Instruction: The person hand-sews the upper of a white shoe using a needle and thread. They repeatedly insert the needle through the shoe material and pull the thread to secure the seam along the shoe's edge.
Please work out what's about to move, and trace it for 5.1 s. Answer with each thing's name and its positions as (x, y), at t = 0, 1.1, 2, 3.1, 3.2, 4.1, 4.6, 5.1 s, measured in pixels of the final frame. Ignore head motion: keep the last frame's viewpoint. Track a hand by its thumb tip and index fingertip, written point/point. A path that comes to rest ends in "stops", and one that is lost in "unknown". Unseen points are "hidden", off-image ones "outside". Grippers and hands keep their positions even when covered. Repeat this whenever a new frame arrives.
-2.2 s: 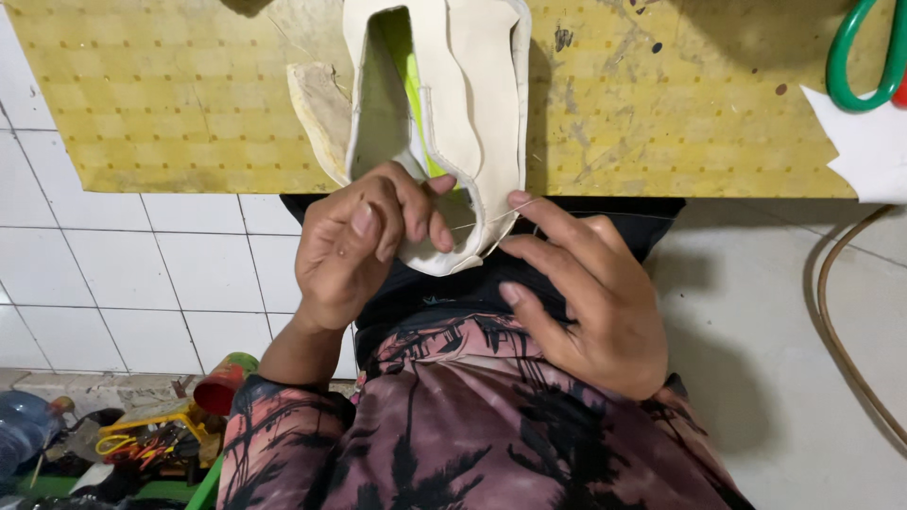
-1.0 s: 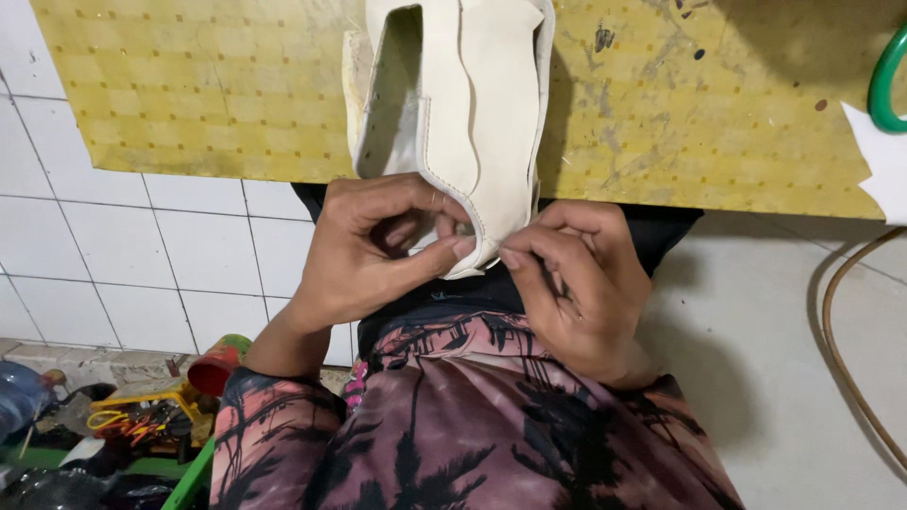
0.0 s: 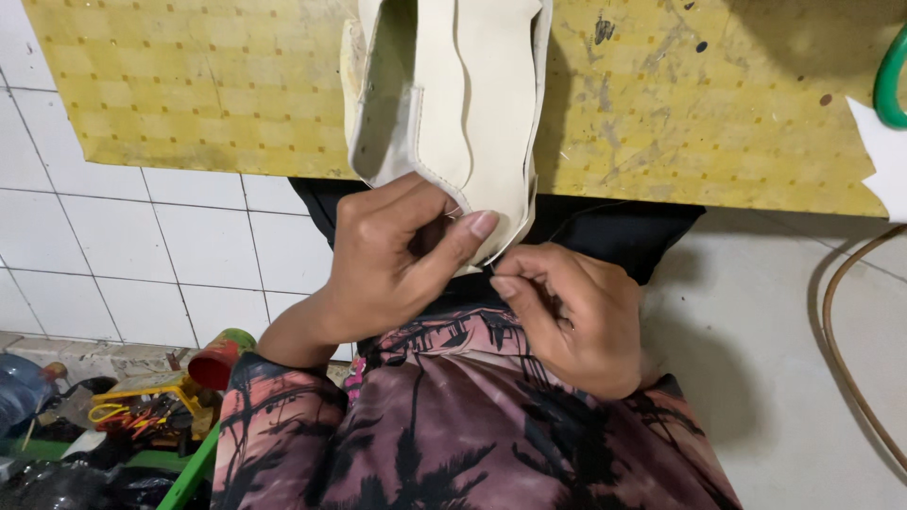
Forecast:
white shoe with lime insole: (453, 125) (451, 128) (457, 125) (475, 131) (474, 130) (480, 129) stops
left hand: (485, 213)/(446, 243) (475, 232)/(473, 234) (470, 264)/(441, 241) (492, 239)/(471, 232) (489, 238)/(468, 233) (485, 237)/(473, 230) (486, 236)/(475, 229) (500, 236)/(488, 234)
right hand: (505, 274)/(504, 272) (507, 261)/(493, 257) (515, 251)/(509, 245) (543, 312)/(518, 242) (543, 302)/(519, 242) (526, 265)/(509, 235) (529, 262)/(510, 234) (539, 251)/(510, 235)

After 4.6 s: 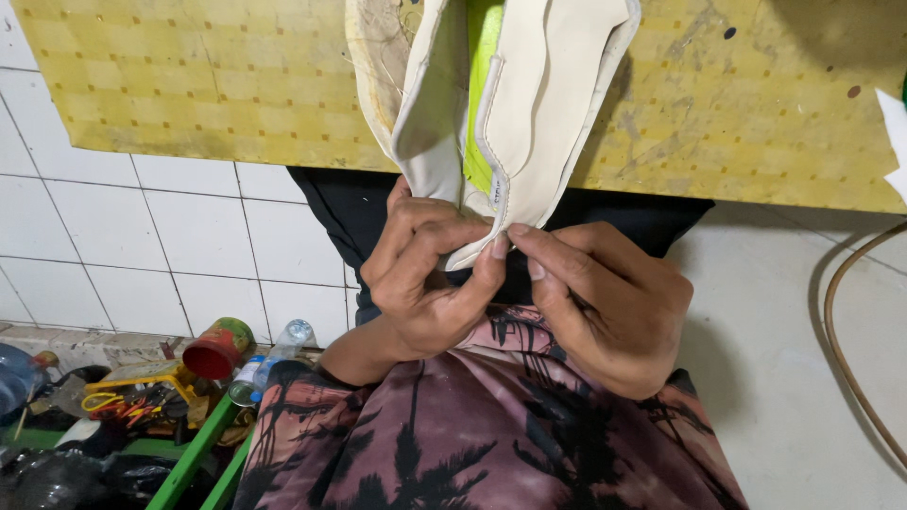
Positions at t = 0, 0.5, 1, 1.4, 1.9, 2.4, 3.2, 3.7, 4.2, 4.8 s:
white shoe with lime insole: (495, 120) (502, 120) (504, 118) (505, 117) (510, 115) (512, 121) (548, 117) (539, 127) (543, 121) (543, 118)
left hand: (499, 235)/(487, 227) (514, 235)/(501, 232) (519, 236)/(509, 237) (523, 223)/(509, 232) (521, 219)/(508, 232) (524, 221)/(512, 234) (540, 186)/(542, 205) (568, 240)/(572, 243) (565, 227)/(553, 240) (550, 211)/(565, 205)
right hand: (544, 262)/(525, 234) (556, 252)/(526, 235) (556, 245)/(507, 211) (552, 236)/(514, 223) (541, 224)/(519, 222) (542, 221)/(533, 223) (622, 232)/(615, 229) (618, 230)/(605, 228) (608, 228)/(602, 232) (652, 288)/(631, 271)

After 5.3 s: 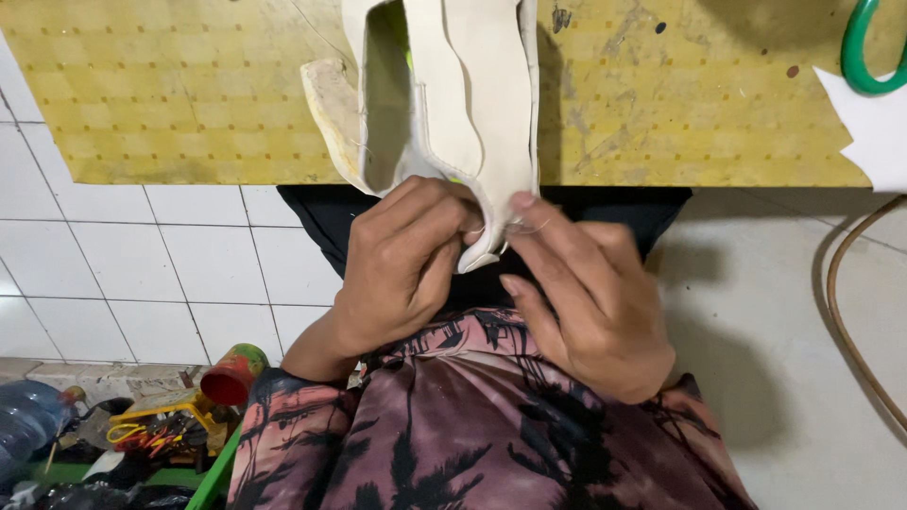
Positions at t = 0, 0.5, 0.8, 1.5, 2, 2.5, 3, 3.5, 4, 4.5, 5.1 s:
white shoe with lime insole: (446, 120) (432, 129) (433, 131) (434, 129) (436, 132) (434, 135) (433, 137) (438, 138) (440, 134) stops
thin white thread: (516, 222) (655, 206) (563, 200) (441, 232) (426, 235) (451, 237) (437, 244) (441, 239) (445, 234) stops
left hand: (449, 215)/(468, 241) (354, 228)/(362, 260) (434, 216)/(452, 215) (476, 230)/(470, 225) (478, 229)/(475, 227) (481, 243)/(459, 241) (475, 243)/(460, 245) (476, 238)/(466, 236) (475, 233)/(468, 237) stops
right hand: (507, 272)/(514, 228) (887, 210)/(858, 281) (592, 233)/(595, 215) (511, 246)/(509, 241) (510, 243)/(509, 237) (513, 240)/(509, 231) (523, 283)/(500, 256) (515, 246)/(497, 232) (517, 241)/(496, 230) (520, 245)/(496, 233) (526, 242)/(496, 231)

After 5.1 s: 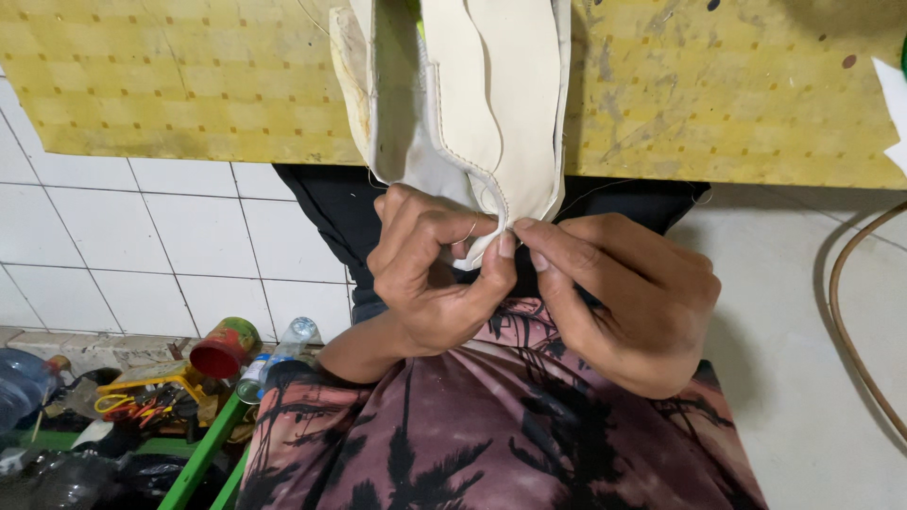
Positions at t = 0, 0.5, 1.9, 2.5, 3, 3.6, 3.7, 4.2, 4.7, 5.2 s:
white shoe with lime insole: (471, 116) (468, 117) (481, 109) (513, 110) (497, 120) (512, 112) (514, 110) (514, 107) (478, 104) (457, 116)
sewing needle with handle: hidden hidden hidden hidden hidden hidden hidden hidden (561, 225) (545, 236)
thin white thread: (472, 231) (477, 234) (486, 222) (505, 250) (527, 281) hidden hidden hidden (559, 229) (617, 218)
left hand: (505, 226)/(494, 232) (511, 227)/(497, 230) (505, 211)/(486, 231) (497, 275)/(508, 253) (522, 276)/(525, 282) (511, 216)/(523, 230) (519, 217)/(540, 220) (545, 218)/(523, 221) (518, 223)/(478, 253) (423, 228)/(417, 287)
right hand: (554, 242)/(525, 230) (558, 248)/(523, 233) (544, 201)/(519, 211) (578, 220)/(585, 208) (586, 223)/(577, 222) (586, 223)/(579, 230) (587, 223)/(577, 224) (632, 274)/(609, 275) (562, 264)/(567, 237) (718, 255)/(741, 205)

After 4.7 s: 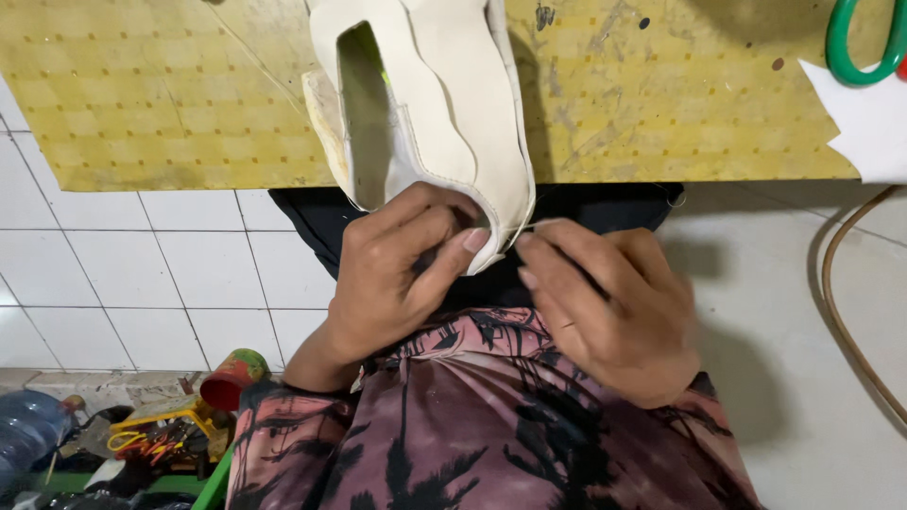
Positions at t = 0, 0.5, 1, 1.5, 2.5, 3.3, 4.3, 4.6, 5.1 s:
white shoe with lime insole: (434, 125) (417, 136) (412, 136) (412, 138) (432, 140) (462, 130) (504, 130) (517, 132) (450, 134)
sewing needle with handle: (522, 229) (508, 240) (495, 250) (483, 260) (497, 253) hidden hidden hidden hidden
thin white thread: (519, 232) (578, 221) (507, 223) (430, 226) hidden (504, 204) (503, 264) (515, 273) (459, 252)
left hand: (477, 228)/(446, 258) (392, 237)/(393, 294) (444, 242)/(445, 234) (459, 244)/(451, 243) (475, 253)/(463, 232) (535, 211)/(513, 214) (514, 237)/(500, 281) (510, 244)/(496, 290) (503, 247)/(479, 253)
right hand: (527, 266)/(527, 239) (685, 254)/(700, 205) (552, 255)/(552, 232) (489, 260)/(487, 250) (500, 252)/(504, 241) (580, 167)/(532, 175) (600, 166)/(593, 178) (603, 142)/(602, 171) (608, 195)/(632, 146)

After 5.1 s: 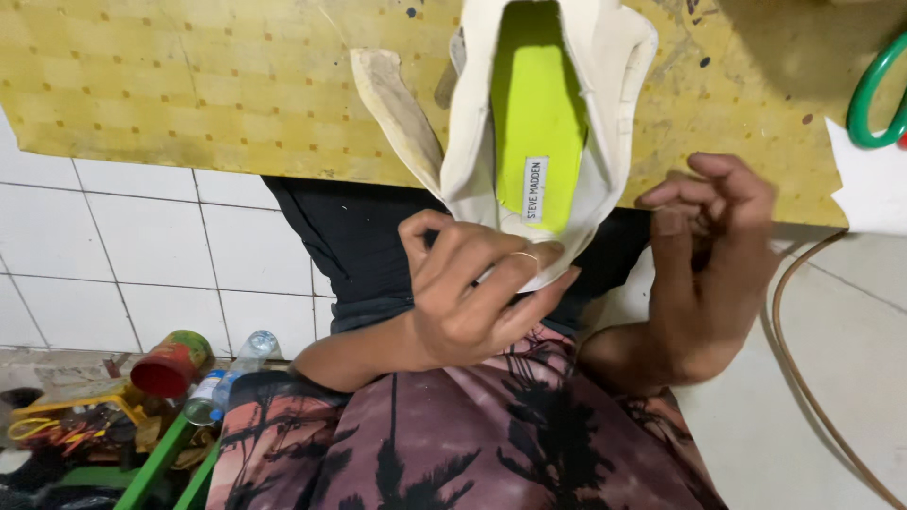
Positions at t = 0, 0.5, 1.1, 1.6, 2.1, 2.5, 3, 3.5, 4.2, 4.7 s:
white shoe with lime insole: (536, 135) (543, 146) (534, 147) (527, 146) (530, 150) (531, 152) (532, 154) (536, 153) (552, 133) (550, 133)
sewing needle with handle: hidden hidden hidden (545, 264) (551, 264) (553, 264) (564, 258) (575, 252) hidden hidden
thin white thread: (527, 258) (516, 256) (493, 258) (488, 251) (496, 249) (499, 248) (503, 251) (522, 254) (528, 250) (522, 247)
left hand: (578, 257)/(549, 261) (566, 264)/(544, 256) (549, 272)/(525, 256) (532, 259)/(518, 248) (543, 255)/(523, 255) (543, 253)/(526, 253) (548, 251)/(531, 253) (564, 247)/(538, 257) (567, 241)/(543, 251) (565, 245)/(532, 253)
right hand: (665, 212)/(697, 168) (587, 281)/(586, 263) (575, 275)/(571, 253) (564, 272)/(561, 253) (573, 275)/(562, 255) (576, 272)/(562, 252) (585, 266)/(563, 254) (601, 259)/(567, 251) (593, 241)/(564, 230) (581, 237)/(563, 230)

